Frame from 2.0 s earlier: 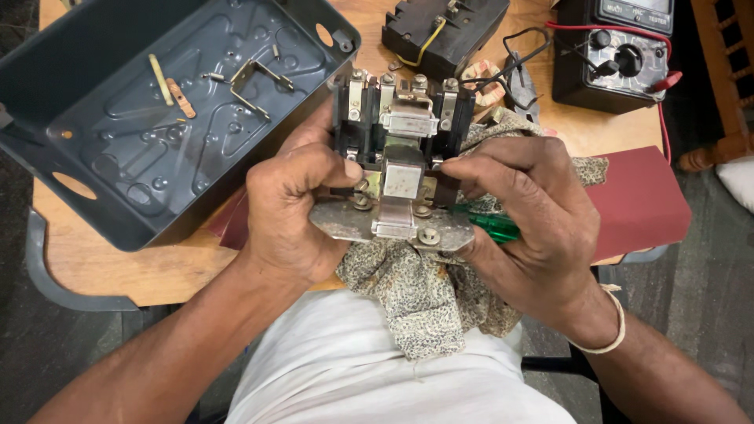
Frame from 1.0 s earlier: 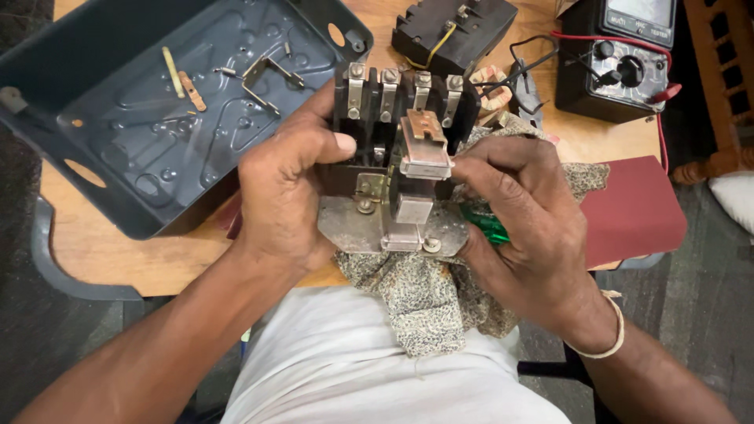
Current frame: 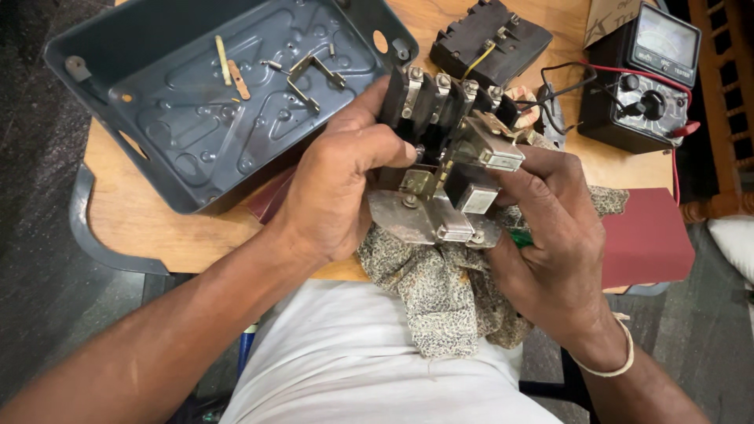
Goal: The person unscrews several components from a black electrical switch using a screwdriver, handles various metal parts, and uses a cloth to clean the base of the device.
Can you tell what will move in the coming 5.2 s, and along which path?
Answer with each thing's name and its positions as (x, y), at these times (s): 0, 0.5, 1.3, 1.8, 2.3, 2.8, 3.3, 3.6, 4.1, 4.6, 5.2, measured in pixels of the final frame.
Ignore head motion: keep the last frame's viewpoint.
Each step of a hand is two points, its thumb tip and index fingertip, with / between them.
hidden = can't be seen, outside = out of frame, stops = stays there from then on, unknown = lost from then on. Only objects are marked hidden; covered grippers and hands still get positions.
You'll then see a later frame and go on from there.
black switch base with metal plate: (445, 159) (447, 160) (385, 85) (280, 0) (339, 48) (428, 156) (473, 200) (490, 224) (487, 229) (487, 230) (482, 210)
green-handled screwdriver: (518, 237) (518, 237) (477, 219) (504, 193) (506, 202) (502, 204) (506, 207) (540, 220) stops
left hand: (404, 149)/(438, 100) (430, 160)/(440, 95) (348, 79)/(372, 45) (261, 19)/outside (334, 56)/outside (415, 165)/(417, 98) (462, 213)/(472, 148) (478, 246)/(491, 177) (466, 239)/(487, 174) (468, 241)/(488, 177) (459, 225)/(490, 164)
right hand: (488, 217)/(491, 162) (507, 219)/(505, 165) (467, 242)/(485, 205) (501, 217)/(519, 188) (510, 226)/(514, 189) (520, 213)/(534, 187) (600, 202)/(615, 185) (613, 111)/(635, 99) outside outside outside

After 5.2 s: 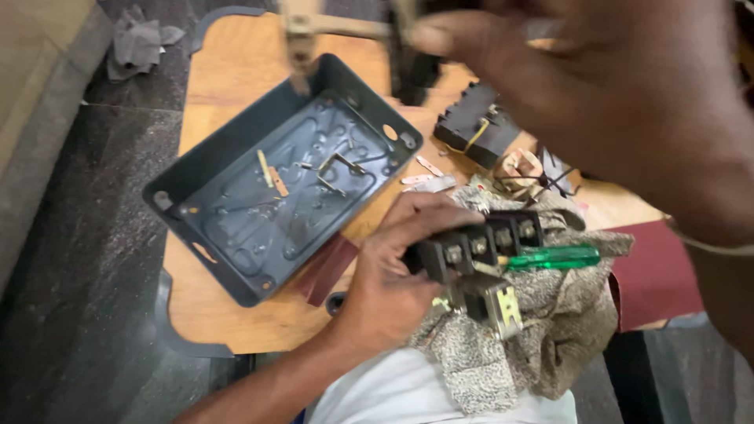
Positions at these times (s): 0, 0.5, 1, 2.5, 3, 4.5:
black switch base with metal plate: (481, 265) (476, 226) (474, 236) (453, 249) stops
black contact carrier with brass arms: (389, 41) (582, 127) (568, 173) (92, 153) (140, 144) (389, 176)
U-shaped metal bracket: (337, 167) (337, 167) (337, 167) (337, 167) (334, 168) (501, 203)
left hand: (465, 279)/(480, 225) (462, 232)/(441, 176) (450, 259)/(444, 189) (177, 202)/(95, 115) (192, 216)/(110, 99) (426, 264)/(394, 159)
right hand: (438, 46)/(456, 41) (617, 145)/(640, 115) (599, 184)/(621, 154) (397, 147)/(381, 108) (352, 160)/(322, 149) (500, 224)/(498, 162)

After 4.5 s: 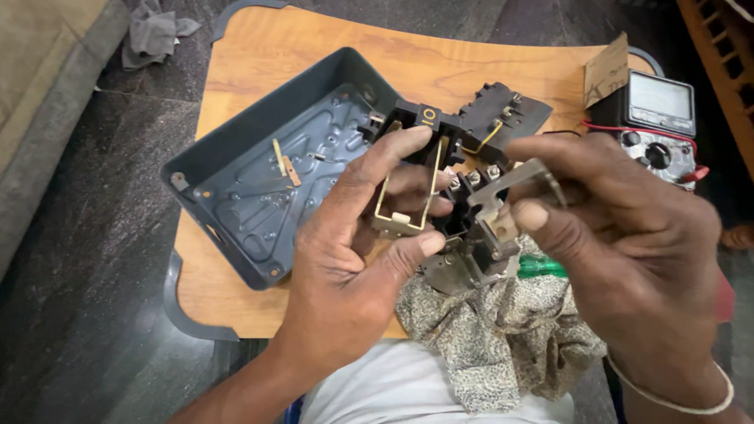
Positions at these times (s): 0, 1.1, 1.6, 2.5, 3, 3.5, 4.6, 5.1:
black contact carrier with brass arms: (417, 147) (439, 168) (411, 153) (383, 145) (380, 141) (375, 148) (379, 151) (348, 134)
U-shaped metal bracket: (518, 188) (483, 197) (487, 221) (469, 227) (457, 223) (462, 221) (463, 236) (469, 232)
left hand: (440, 244)/(417, 137) (447, 256)/(424, 152) (431, 243)/(438, 171) (423, 245)/(427, 177) (411, 245)/(433, 184) (405, 246)/(436, 183) (418, 240)/(439, 182) (384, 234)/(408, 174)
right hand: (516, 209)/(518, 149) (502, 221)/(533, 169) (494, 261)/(520, 191) (452, 269)/(493, 184) (435, 268)/(488, 191) (429, 267)/(484, 194) (434, 264)/(480, 201) (444, 272)/(496, 197)

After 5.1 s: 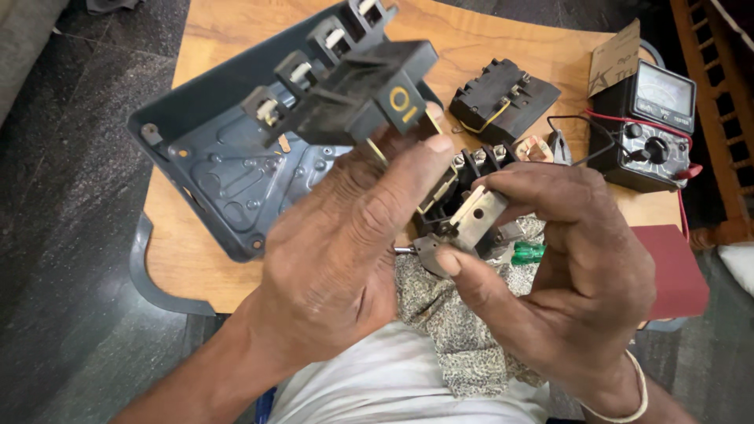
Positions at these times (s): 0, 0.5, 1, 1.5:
black contact carrier with brass arms: (356, 92) (381, 122) (392, 128) (380, 121)
U-shaped metal bracket: (476, 216) (462, 214) (458, 216) (454, 217)
left hand: (384, 213)/(427, 142) (441, 226)/(461, 172) (444, 239)/(465, 190) (439, 226)/(455, 172)
right hand: (445, 257)/(509, 179) (432, 256)/(494, 180) (432, 247)/(483, 182) (425, 255)/(485, 180)

